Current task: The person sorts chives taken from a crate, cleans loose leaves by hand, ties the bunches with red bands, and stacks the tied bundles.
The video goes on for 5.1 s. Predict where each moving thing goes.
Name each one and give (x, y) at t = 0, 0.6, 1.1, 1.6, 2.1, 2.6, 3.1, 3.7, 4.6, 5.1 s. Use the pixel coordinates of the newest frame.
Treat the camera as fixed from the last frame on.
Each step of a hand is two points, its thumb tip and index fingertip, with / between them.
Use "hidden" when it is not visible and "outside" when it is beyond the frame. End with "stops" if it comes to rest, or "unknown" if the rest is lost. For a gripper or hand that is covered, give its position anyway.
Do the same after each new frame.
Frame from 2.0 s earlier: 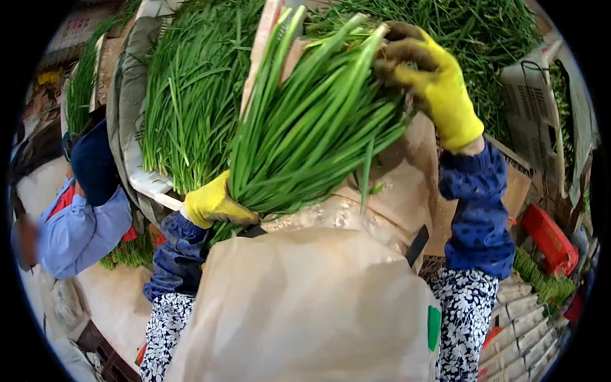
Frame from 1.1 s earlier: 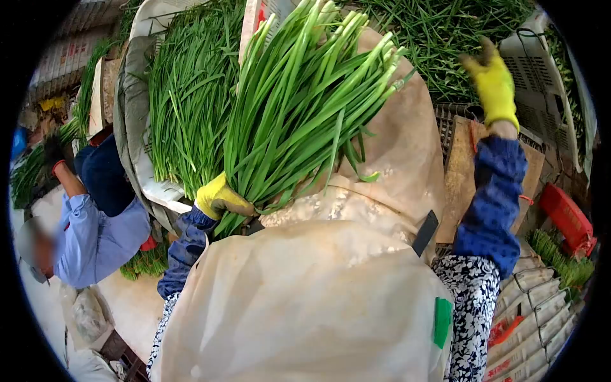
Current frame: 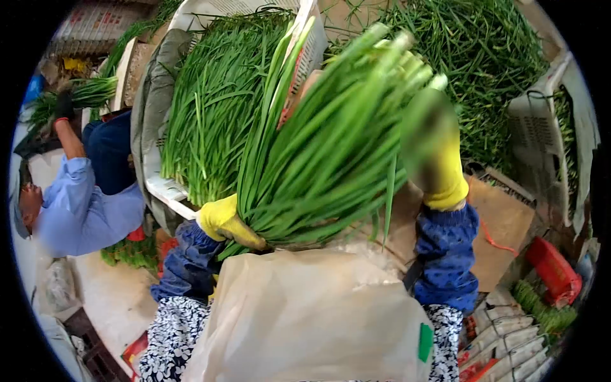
bunch of green chives: (325, 153) (327, 161) (329, 169) (330, 172) (336, 183) (352, 158) (357, 158) (355, 157) (352, 166) (350, 167)
left hand: (261, 250)/(285, 206) (269, 240)/(282, 222) (267, 240)/(280, 223) (267, 240)/(283, 217) (272, 243)/(287, 221) (269, 205)/(292, 149) (269, 210)/(284, 167) (270, 205)/(284, 159) (278, 197)/(297, 164) (282, 196)/(298, 163)
right hand: (406, 125)/(402, 111) (410, 106)/(416, 82) (436, 69)/(413, 71) (407, 102)/(408, 96) (374, 104)/(379, 88) (443, 75)/(444, 60) (491, 101)/(494, 91) (487, 92)/(494, 89) (493, 83)/(501, 62) (475, 58)/(474, 46)

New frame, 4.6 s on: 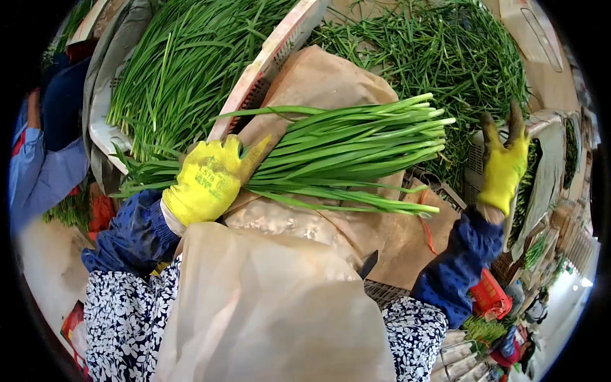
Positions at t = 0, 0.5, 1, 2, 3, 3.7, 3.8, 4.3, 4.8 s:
bunch of green chives: (325, 153) (322, 153) (319, 151) (320, 130) (319, 108) (319, 115) (317, 115) (311, 121) (314, 123)
loose chive leaf: hidden hidden hidden hidden hidden (435, 149) (477, 128) hidden hidden
left hand: (238, 169)/(266, 137) (242, 169)/(268, 137) (244, 165)/(276, 125) (229, 174)/(245, 121) (231, 172)/(242, 132) (231, 173)/(241, 124) (229, 174)/(241, 125) (236, 174)/(246, 129) (234, 170)/(244, 135)
right hand: (483, 119)/(497, 106) (480, 96)/(482, 85) (465, 99)/(463, 87) (475, 155)/(486, 125) (467, 148)/(451, 137) (485, 154)/(467, 148) (521, 161)/(513, 147) (435, 80)/(433, 79) (423, 127)/(437, 111)

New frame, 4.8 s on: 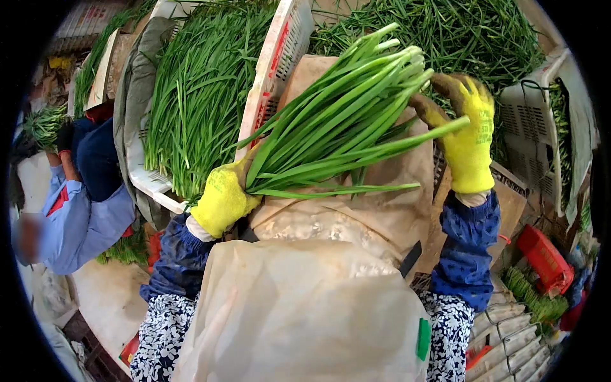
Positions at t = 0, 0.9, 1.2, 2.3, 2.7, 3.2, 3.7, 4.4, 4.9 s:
bunch of green chives: (325, 129) (323, 114) (315, 111) (319, 147) (331, 140) (331, 137) (334, 136) (343, 143) (362, 143)
left hand: (260, 189)/(263, 156) (259, 195)/(263, 173) (255, 197)/(257, 165) (243, 181)/(258, 132) (252, 175)/(285, 149) (256, 174)/(280, 151) (258, 169)/(285, 144) (268, 169)/(294, 152) (275, 170)/(304, 151)
right hand: (425, 101)/(433, 80) (464, 94)/(463, 98) (479, 96)/(486, 86) (489, 95)/(468, 81) (512, 121)/(510, 109) (427, 103)/(423, 105) (537, 111)/(530, 102) (427, 111)/(418, 115) (512, 106)/(508, 87)

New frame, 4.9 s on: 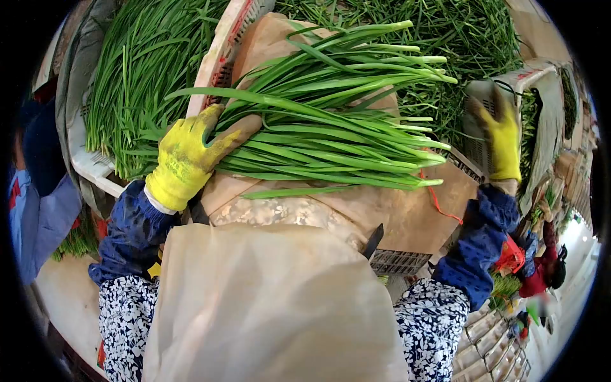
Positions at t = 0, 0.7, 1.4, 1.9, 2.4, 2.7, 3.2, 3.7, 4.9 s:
bunch of green chives: (310, 119) (284, 117) (295, 127) (283, 123) (301, 123) (295, 120) (274, 118) (386, 78) (232, 104)
loose chive leaf: hidden hidden (317, 50) (322, 67) (439, 17) (537, 64) hidden hidden hidden
left hand: (216, 145)/(247, 126) (211, 153)/(241, 126) (213, 150)/(243, 130) (209, 148)/(238, 129) (209, 141)/(241, 125) (206, 139)/(240, 120) (201, 156)/(220, 99) (307, 138)/(354, 70) (177, 47)/outside
right hand: (479, 101)/(479, 82) (379, 27)/outside (385, 69)/(396, 65) (340, 71)/(338, 71) (454, 64)/(435, 71) (524, 99)/(503, 83) (321, 189)/(307, 187) (441, 110)/(388, 51) (272, 73)/(284, 52)

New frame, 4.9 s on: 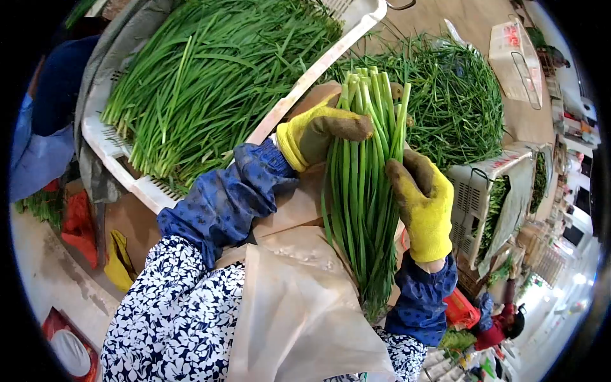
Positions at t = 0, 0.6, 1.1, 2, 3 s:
bunch of green chives: (365, 181) (359, 170) (355, 177) (386, 201) (416, 203)
left hand: (378, 125)/(399, 93) (374, 99)/(391, 81) (372, 103)/(394, 88) (390, 119)/(410, 104) (450, 159)/(446, 115)
right hand: (396, 170)/(402, 154) (394, 94)/(394, 97) (367, 64)/(355, 55) (407, 125)/(412, 108) (365, 181)/(433, 143)

